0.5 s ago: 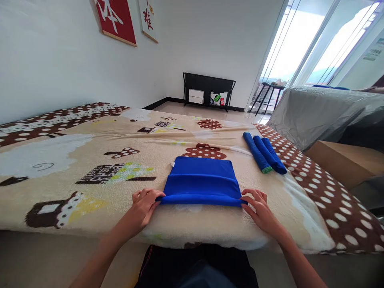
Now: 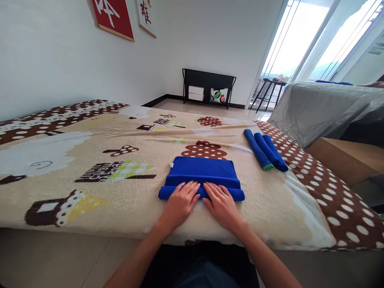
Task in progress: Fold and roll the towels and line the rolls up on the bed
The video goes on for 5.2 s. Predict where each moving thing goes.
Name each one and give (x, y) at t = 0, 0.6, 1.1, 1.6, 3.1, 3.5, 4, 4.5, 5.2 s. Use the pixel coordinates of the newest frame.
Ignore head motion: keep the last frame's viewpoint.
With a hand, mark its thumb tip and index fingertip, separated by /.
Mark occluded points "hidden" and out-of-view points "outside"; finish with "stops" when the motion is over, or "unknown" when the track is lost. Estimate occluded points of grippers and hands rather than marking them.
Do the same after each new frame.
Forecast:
left hand: (194, 195)/(199, 185) (186, 185)/(188, 176) (190, 182)/(190, 174) (165, 199)/(174, 189) (178, 167)/(175, 165) (176, 164)/(174, 164) (180, 161)/(179, 157) (177, 169)/(181, 163) (166, 190)/(174, 182)
right hand: (209, 197)/(206, 185) (224, 185)/(222, 178) (223, 182)/(222, 176) (240, 200)/(234, 190) (227, 168)/(229, 166) (229, 167)/(231, 165) (227, 165)/(228, 161) (231, 174)/(224, 168) (236, 191)/(227, 180)

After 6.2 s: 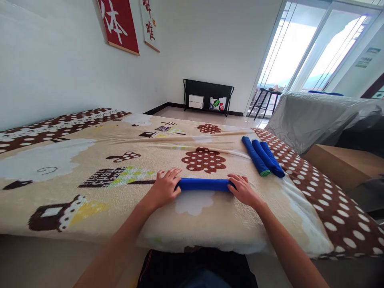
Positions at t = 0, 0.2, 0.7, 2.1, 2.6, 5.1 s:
blue towel: (203, 185) (202, 178) (203, 178) (230, 167) (275, 113) (267, 149)
left hand: (180, 186)/(185, 181) (197, 185)/(203, 174) (187, 180)/(186, 173) (219, 218)/(213, 196) (211, 213)/(212, 201) (208, 216)/(213, 205)
right hand: (228, 185)/(225, 182) (213, 183)/(208, 173) (220, 184)/(220, 174) (233, 139)/(235, 133) (275, 111)/(284, 104) unknown

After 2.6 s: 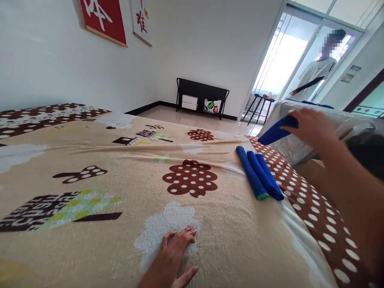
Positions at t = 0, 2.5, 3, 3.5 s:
blue towel: (280, 130) (267, 168) stops
left hand: (194, 270)/(197, 248) (188, 286)/(197, 261) outside/(184, 241) unknown

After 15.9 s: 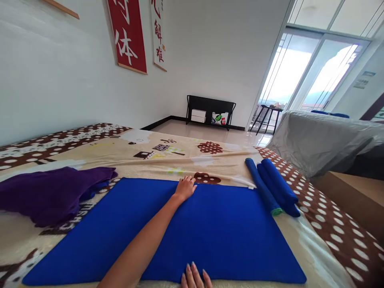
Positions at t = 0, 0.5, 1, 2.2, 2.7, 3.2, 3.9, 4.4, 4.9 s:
blue towel: (183, 228) (182, 226) (200, 222) (202, 195) (197, 226) (198, 237) (198, 219) (198, 219) (197, 229)
left hand: (197, 187)/(195, 181) (197, 183)/(195, 178) (189, 136)/(188, 137) (145, 211)/(141, 206) unknown

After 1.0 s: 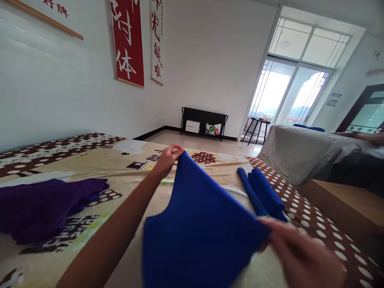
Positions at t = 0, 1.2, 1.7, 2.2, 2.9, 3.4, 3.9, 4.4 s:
blue towel: (195, 228) (197, 203) (192, 237) (193, 248) (192, 231) (192, 230) (191, 241) (191, 241)
left hand: (185, 148)/(185, 149) (143, 219)/(139, 215) unknown
right hand: (267, 230)/(260, 222) (250, 223)/(246, 218) (249, 287)/(244, 284) (248, 261)/(245, 253) (218, 193)/(221, 192) (209, 190)/(209, 186) (214, 198)/(216, 190) (215, 222)/(215, 209)

